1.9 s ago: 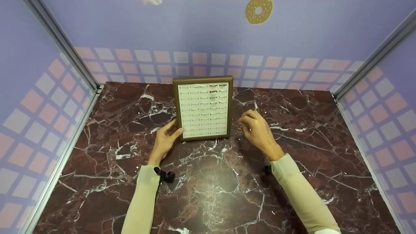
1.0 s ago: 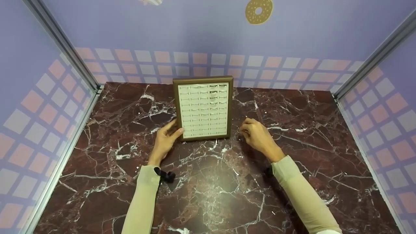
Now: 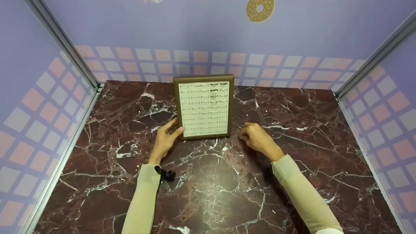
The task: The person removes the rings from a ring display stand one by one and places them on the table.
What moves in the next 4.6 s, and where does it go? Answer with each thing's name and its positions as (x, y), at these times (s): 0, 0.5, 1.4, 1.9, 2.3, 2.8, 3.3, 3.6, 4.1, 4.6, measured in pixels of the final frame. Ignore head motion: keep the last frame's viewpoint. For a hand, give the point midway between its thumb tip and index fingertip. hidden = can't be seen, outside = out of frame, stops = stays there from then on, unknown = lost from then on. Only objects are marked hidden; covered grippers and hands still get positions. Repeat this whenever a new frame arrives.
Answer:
right hand: (239, 133) (240, 135) (234, 113) (228, 98) (224, 88) (222, 83) (221, 83) (221, 84) (222, 85) (224, 87)

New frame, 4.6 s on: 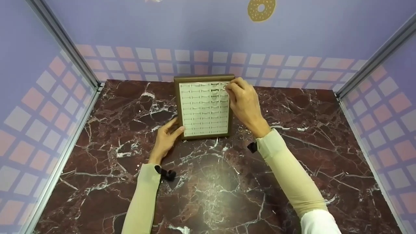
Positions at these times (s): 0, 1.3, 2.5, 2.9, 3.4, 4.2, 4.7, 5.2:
dark silver ring: (226, 88) (241, 108) (248, 128) (248, 131) (248, 135) (248, 135) (248, 135) hidden
right hand: (224, 86) (239, 106) (246, 126) (248, 129) (248, 133) (247, 134) (246, 133) (240, 123)

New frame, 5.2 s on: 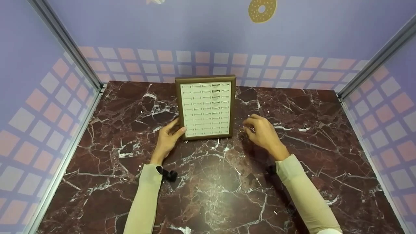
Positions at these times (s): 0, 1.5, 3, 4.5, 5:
thin silver ring: (216, 102) (217, 103) (219, 106) (247, 116) (254, 122)
right hand: (241, 124) (214, 103) (218, 105) (247, 114) (254, 120)

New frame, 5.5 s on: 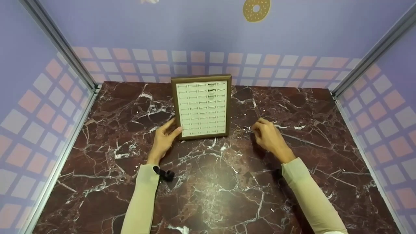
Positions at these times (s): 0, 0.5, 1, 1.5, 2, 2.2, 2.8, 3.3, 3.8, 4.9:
right hand: (253, 129) (252, 132) (252, 133) (251, 132) (249, 126) (244, 122) (232, 111) (219, 101) (211, 96) (209, 95)

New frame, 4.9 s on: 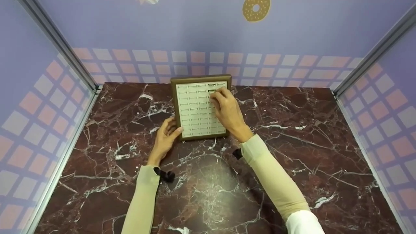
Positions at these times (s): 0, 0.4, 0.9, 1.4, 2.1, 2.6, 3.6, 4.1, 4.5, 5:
shiny silver band ring: (211, 96) (211, 96) (213, 99) (217, 104) (224, 112) (233, 120) (239, 135) (240, 139) stops
right hand: (209, 95) (211, 97) (213, 99) (215, 103) (223, 112) (231, 120) (241, 135) (240, 139) stops

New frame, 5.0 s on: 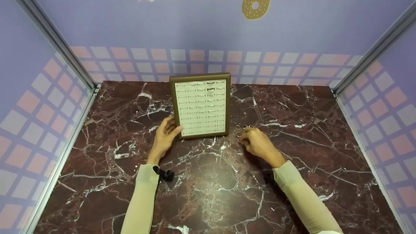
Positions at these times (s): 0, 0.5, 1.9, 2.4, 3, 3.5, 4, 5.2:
right hand: (241, 140) (241, 137) (221, 109) (213, 98) (208, 89) (208, 88) (208, 88) (215, 93)

